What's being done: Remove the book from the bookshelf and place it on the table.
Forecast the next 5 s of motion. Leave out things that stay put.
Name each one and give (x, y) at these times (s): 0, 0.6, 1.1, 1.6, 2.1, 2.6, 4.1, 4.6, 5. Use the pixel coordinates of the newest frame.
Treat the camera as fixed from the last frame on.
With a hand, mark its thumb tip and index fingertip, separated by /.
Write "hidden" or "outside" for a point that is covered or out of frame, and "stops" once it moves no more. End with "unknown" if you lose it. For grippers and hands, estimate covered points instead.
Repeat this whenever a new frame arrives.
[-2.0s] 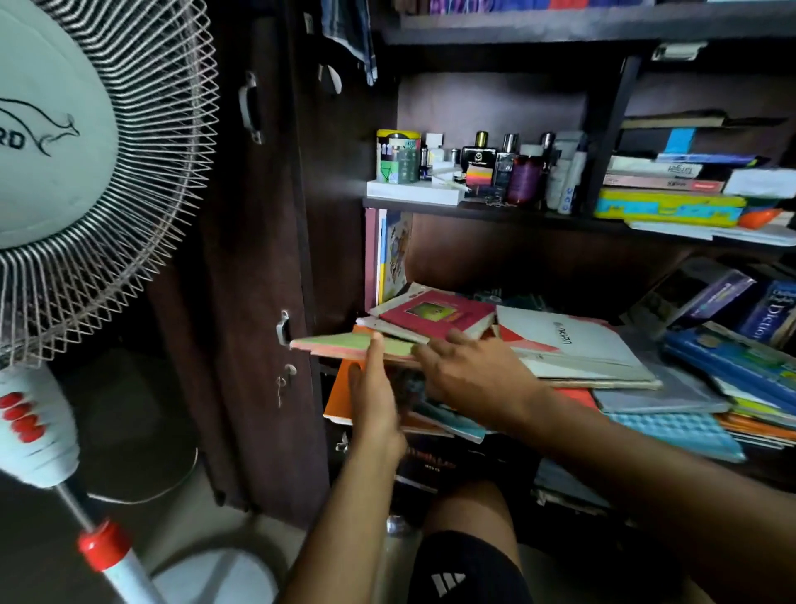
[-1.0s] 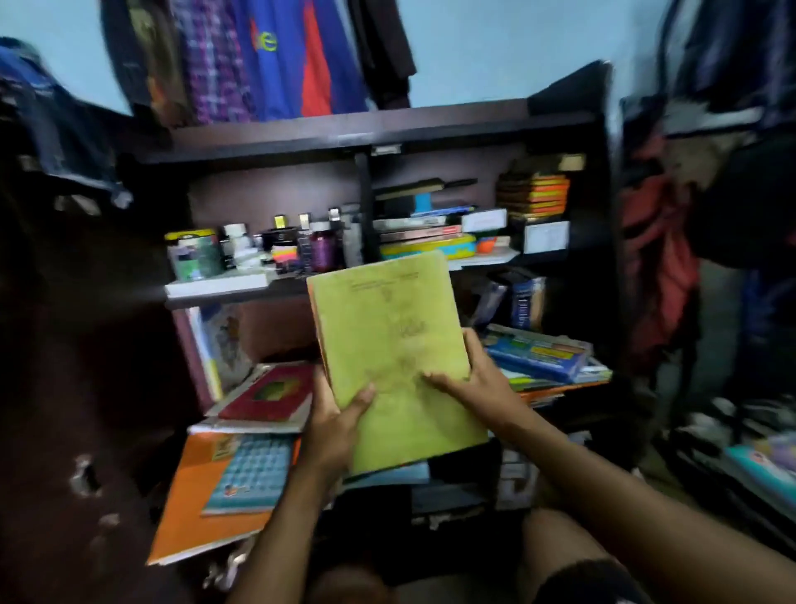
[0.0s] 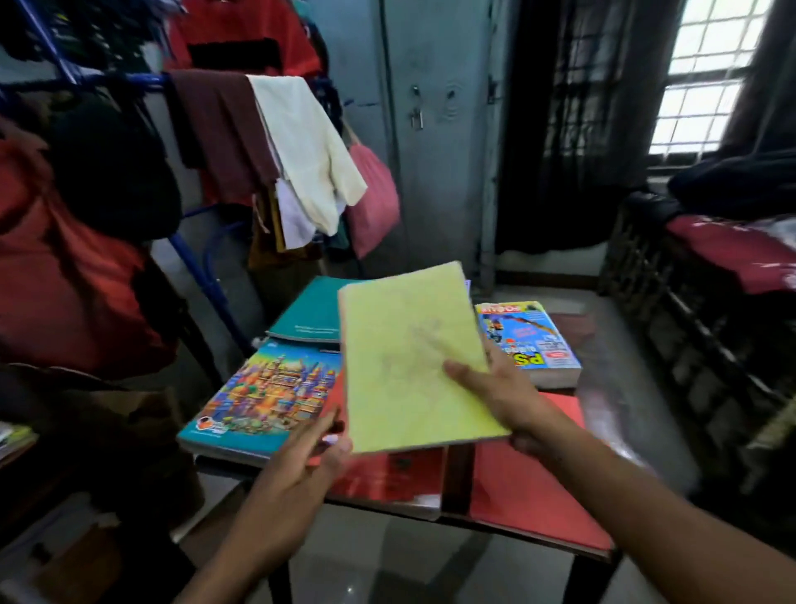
yellow-green covered books: (415, 359) (543, 323) (514, 335) (493, 339) stops
left hand: (354, 434)/(345, 398) (454, 474)/(430, 452) (428, 455)/(423, 449) (378, 433)/(384, 401) outside unknown
right hand: (446, 371)/(448, 351) (562, 328)/(568, 323) (531, 340)/(533, 345) (491, 302)/(526, 273) outside unknown

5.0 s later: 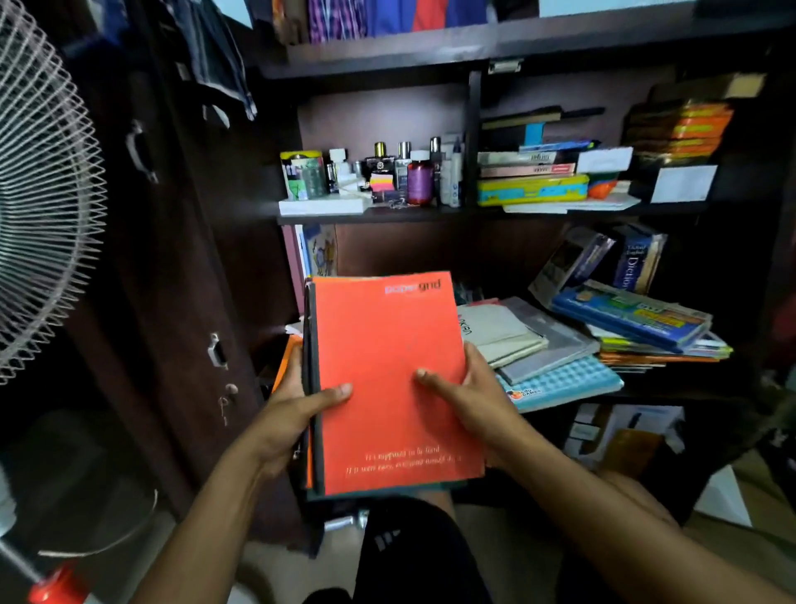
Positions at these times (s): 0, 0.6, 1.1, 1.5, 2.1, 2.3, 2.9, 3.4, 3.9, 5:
notebook stack with red cover: (392, 382) (464, 314) (447, 342) (416, 354) (425, 307) (442, 269) outside hidden hidden hidden
blue checkered notebook: (562, 382) (562, 382) (563, 385) (574, 314) (436, 367) (459, 360) outside hidden hidden hidden
left hand: (361, 394)/(334, 340) (438, 315)/(400, 280) (425, 334)/(402, 320) (394, 354)/(392, 355) (412, 331)/(412, 349) (440, 342)/(403, 314) outside outside unknown
right hand: (415, 372)/(436, 346) (491, 318)/(515, 297) (563, 429)/(535, 391) (631, 286)/(613, 276) (452, 439)/(441, 423) (502, 371)/(522, 321) outside unknown

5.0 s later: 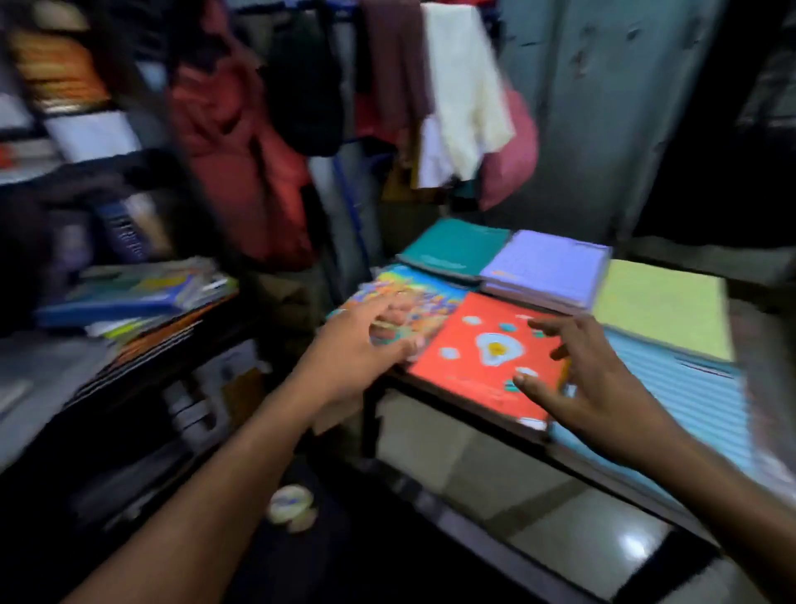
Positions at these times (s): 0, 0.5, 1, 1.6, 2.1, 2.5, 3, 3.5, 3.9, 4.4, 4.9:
thick blue paperback book: (124, 296) (124, 296) (99, 294) (366, 298) (667, 378) (641, 347) stops
stack of thin booklets with purple and blue-yellow covers: (162, 318) (162, 318) (162, 318) (162, 318) (162, 318) (162, 318) (162, 318) (142, 283) (148, 286) (178, 271) (289, 247)
left hand: (425, 346)/(418, 314) (112, 399)/(91, 372) (138, 298)/(175, 311) (366, 335)/(379, 329) (620, 388)/(592, 393) (434, 294)/(421, 296) (155, 334)/(128, 304) (146, 310)/(136, 292) (158, 333)/(143, 302) (144, 302)/(134, 286) (256, 287)/(237, 264)
right hand: (515, 380)/(525, 330) (183, 378)/(191, 342) (187, 313)/(159, 282) (417, 302)/(421, 320) (691, 415)/(702, 417) (495, 375)/(512, 347) (211, 317)/(224, 292) (204, 321)/(213, 308) (198, 330)/(206, 304) (229, 348)/(247, 334) (315, 247)/(353, 227)

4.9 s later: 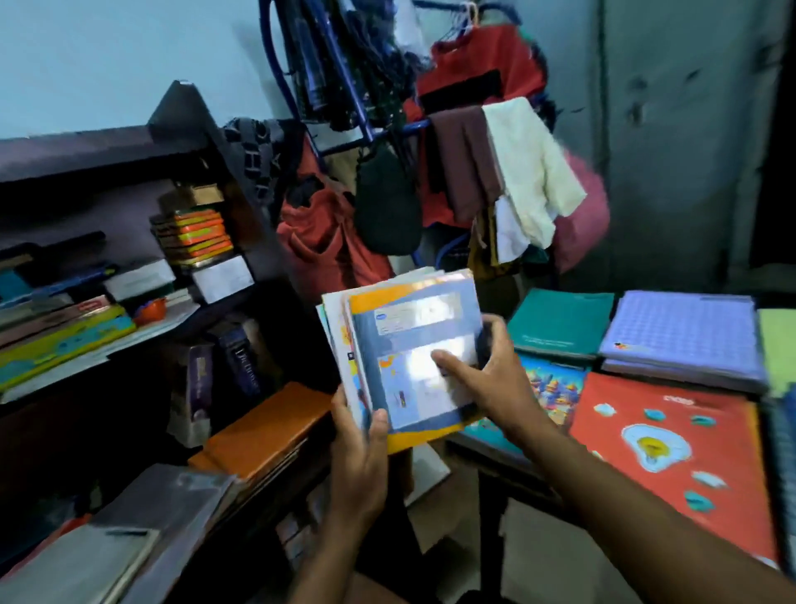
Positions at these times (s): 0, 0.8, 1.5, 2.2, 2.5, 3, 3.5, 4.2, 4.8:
stack of thin booklets with purple and blue-yellow covers: (408, 359) (649, 358) (657, 437) stops
stack of orange notebooks: (264, 432) (264, 432) (264, 432) (264, 432) (248, 442) (249, 439) (386, 365) (518, 395) hidden
left hand: (381, 407)/(355, 380) (578, 381)/(562, 341) (427, 405)/(409, 389) (228, 521)/(204, 467) (220, 516)/(210, 465) (238, 508)/(221, 469) (370, 417)/(376, 419) (471, 387)/(451, 379) outside
right hand: (433, 355)/(464, 326) (655, 368)/(662, 352) (462, 420)/(486, 408) (315, 417)/(326, 421) (298, 420)/(314, 418) (289, 407)/(315, 388) (425, 356)/(431, 354) (529, 386)/(576, 393) outside

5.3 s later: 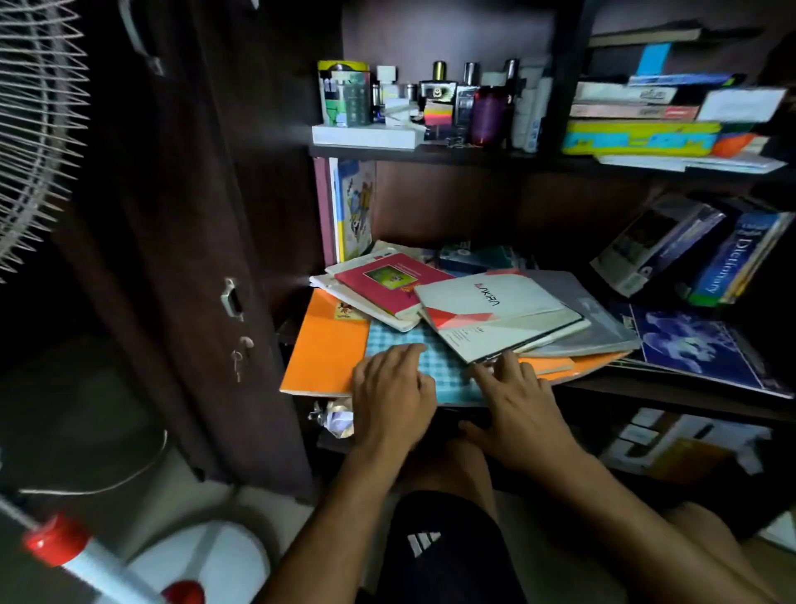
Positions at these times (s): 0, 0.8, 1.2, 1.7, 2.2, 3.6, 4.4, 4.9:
blue checkered and orange notebook bundle: (373, 352) (380, 360) (326, 376) (448, 246) (677, 317) outside stops
notebooks with purple flower cover: (690, 346) (690, 346) (690, 346) (690, 346) (690, 346) (690, 346) (683, 340) (726, 369)
left hand: (420, 372)/(418, 346) (356, 365)/(350, 365) (265, 392)/(280, 379) (427, 294)/(386, 244) (668, 317)/(672, 280) (658, 379)/(651, 355) (636, 367)/(603, 343) (642, 390)/(639, 313)
right hand: (461, 425)/(470, 377) (432, 413)/(413, 379) (379, 368)/(387, 364) (513, 268)/(537, 231) outside (783, 387)/outside (717, 340)/(752, 355) (759, 397)/(770, 406)

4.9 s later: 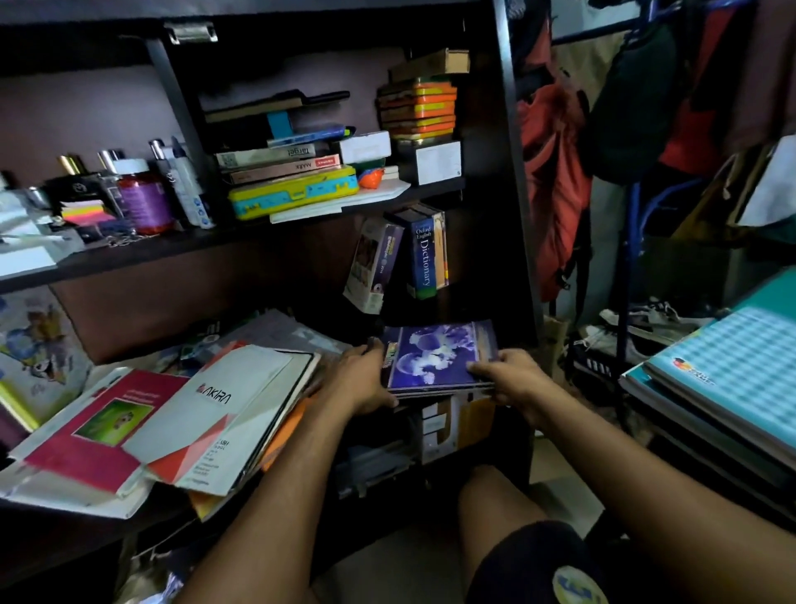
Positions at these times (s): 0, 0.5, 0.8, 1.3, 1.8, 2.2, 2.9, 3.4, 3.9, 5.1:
notebooks with purple flower cover: (438, 357) (561, 416) outside outside outside stops
stack of glossy orange notebooks: (284, 433) (284, 433) (284, 433) (284, 433) (284, 433) (284, 433) (301, 434) (289, 438) (229, 360) (456, 380)
left hand: (397, 405)/(373, 336) (488, 413)/(484, 418) (665, 397)/(651, 391) (758, 351)/(727, 381) (360, 429)/(344, 407) (234, 503)/(199, 467) (278, 504)/(255, 457) (233, 509)/(226, 451) (266, 493)/(218, 438) (425, 395)/(381, 351)
right hand: (465, 368)/(477, 368) (578, 402)/(569, 373) (786, 351)/(759, 315) outside (437, 419)/(433, 392) (327, 446)/(331, 383) (314, 460)/(315, 398) (300, 463)/(290, 415) (253, 327)/(267, 316) (483, 349)/(502, 312)

